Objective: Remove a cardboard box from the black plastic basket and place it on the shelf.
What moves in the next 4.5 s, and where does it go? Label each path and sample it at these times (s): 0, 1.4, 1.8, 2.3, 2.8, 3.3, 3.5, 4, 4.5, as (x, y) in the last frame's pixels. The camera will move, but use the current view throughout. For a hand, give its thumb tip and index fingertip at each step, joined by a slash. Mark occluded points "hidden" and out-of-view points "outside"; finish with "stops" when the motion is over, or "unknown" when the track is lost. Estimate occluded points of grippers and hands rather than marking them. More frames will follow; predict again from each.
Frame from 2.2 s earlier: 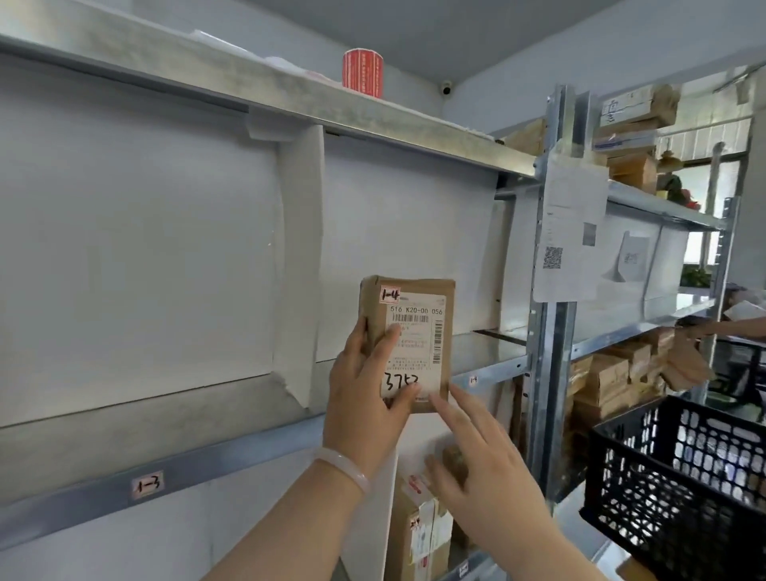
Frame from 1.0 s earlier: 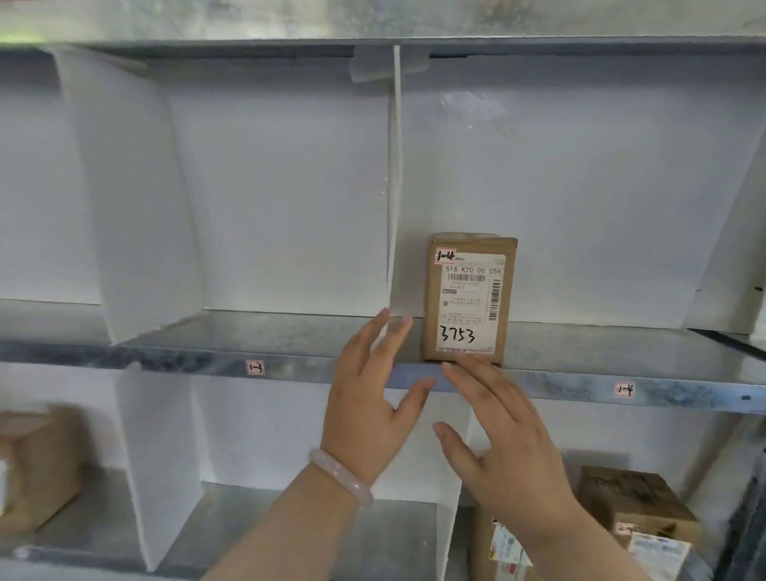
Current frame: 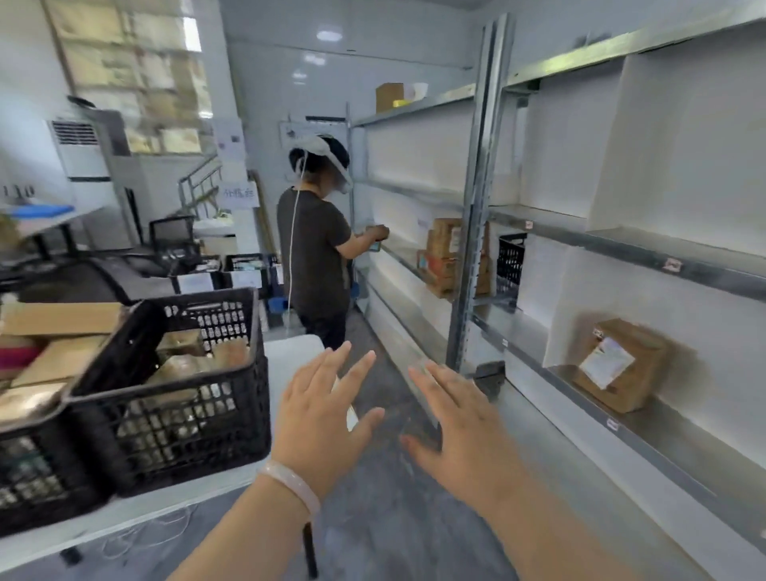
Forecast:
wide cardboard box marked 7786: (180, 386) (180, 386) (201, 393) (177, 317) (262, 269) (417, 271) (495, 275) (695, 272) outside
left hand: (381, 413)/(367, 356) (183, 359)/(157, 351) (191, 372)/(164, 365) (163, 301)/(150, 284) (247, 265)/(226, 236) (406, 286)/(400, 242) (483, 291)/(479, 243) (663, 295)/(657, 225) outside
right hand: (399, 434)/(410, 363) (206, 338)/(206, 309) (194, 336)/(198, 310) (191, 310)/(203, 282) (281, 272)/(300, 255) (423, 274)/(449, 249) (496, 284)/(535, 255) (665, 299)/(765, 247) outside

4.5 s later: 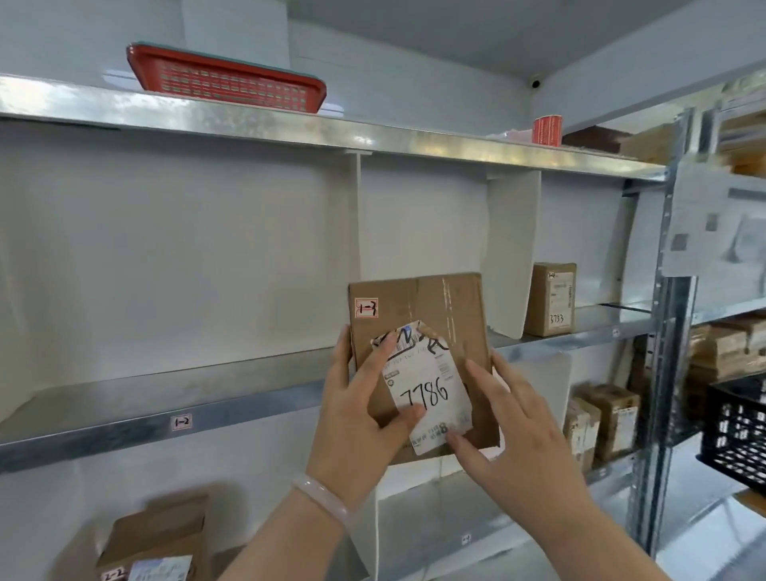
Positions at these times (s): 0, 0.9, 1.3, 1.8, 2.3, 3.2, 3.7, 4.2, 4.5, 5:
wide cardboard box marked 7786: (423, 365) (428, 315) (417, 312) (405, 311) (406, 310) hidden hidden hidden hidden hidden
left hand: (417, 410)/(398, 337) (441, 337)/(434, 289) (429, 337)/(426, 288) (413, 336)/(406, 291) (419, 337)/(404, 293) unknown
right hand: (447, 440)/(467, 361) (485, 372)/(489, 321) (475, 375)/(477, 325) (468, 376)/(466, 330) (473, 376)/(467, 329) unknown

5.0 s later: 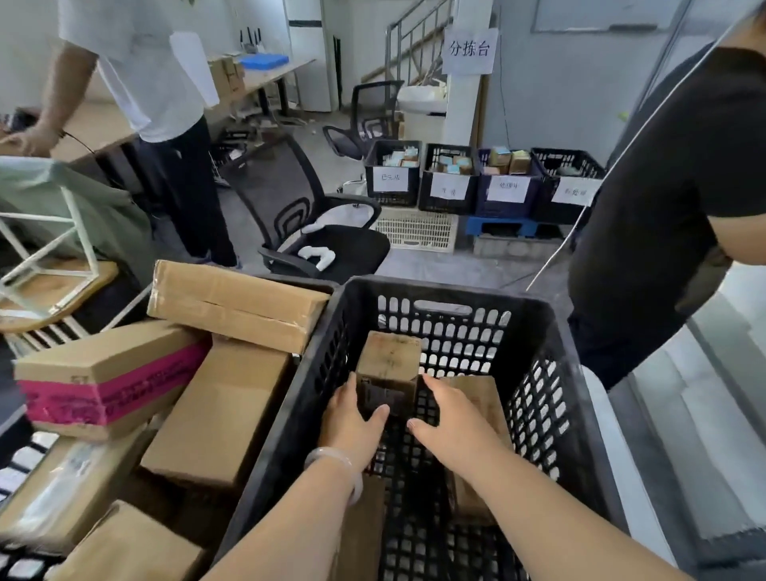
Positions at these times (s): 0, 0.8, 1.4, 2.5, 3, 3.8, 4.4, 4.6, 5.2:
small cardboard box labeled J4-J06: (389, 371) (408, 369) (614, 341) hidden hidden outside outside outside outside
left hand: (383, 401)/(347, 368) (384, 375)/(362, 320) (604, 396)/(645, 310) unknown
right hand: (407, 416)/(424, 366) (415, 393)/(447, 333) (672, 371)/outside unknown

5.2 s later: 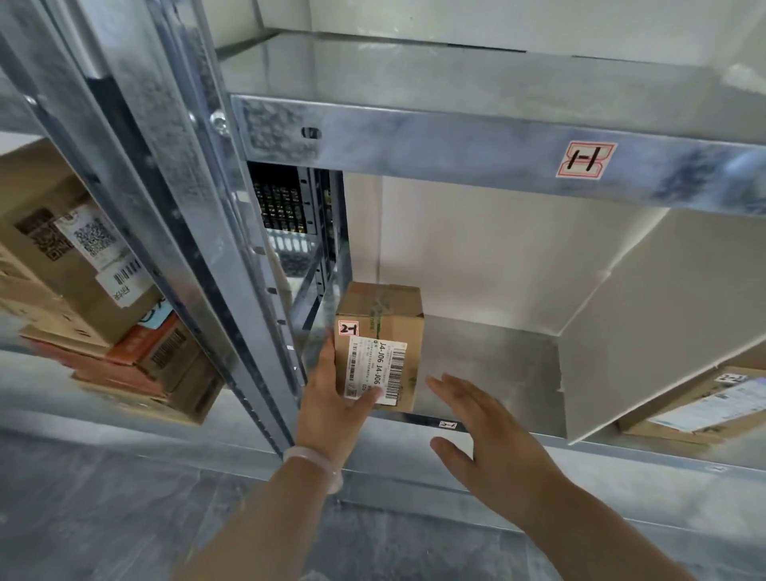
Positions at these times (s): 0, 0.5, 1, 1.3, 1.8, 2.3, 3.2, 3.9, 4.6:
left hand: (378, 390)/(335, 329) (368, 391)/(341, 351) (335, 450)/(277, 403) outside unknown
right hand: (431, 440)/(430, 377) (433, 442)/(427, 381) (383, 484)/(351, 413) outside unknown

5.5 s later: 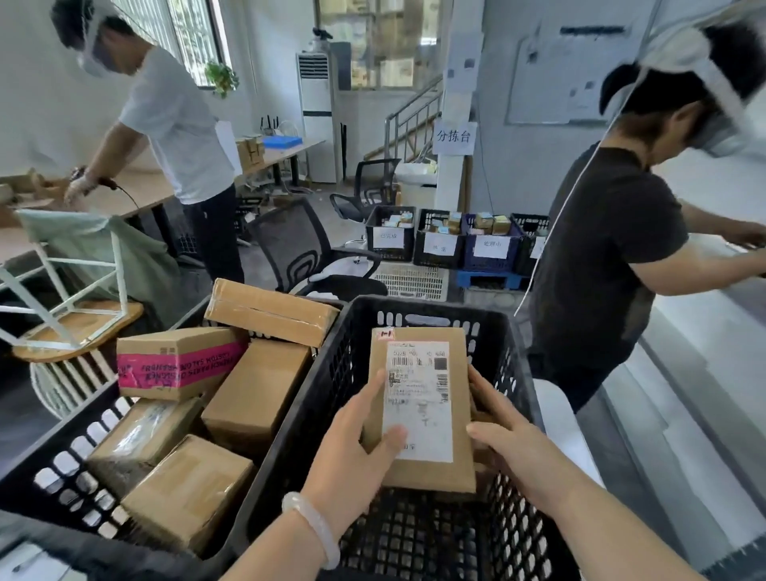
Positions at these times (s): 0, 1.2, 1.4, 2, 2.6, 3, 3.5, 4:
cardboard box with white label and 1-1 sticker: (421, 407) hidden hidden hidden hidden outside outside outside

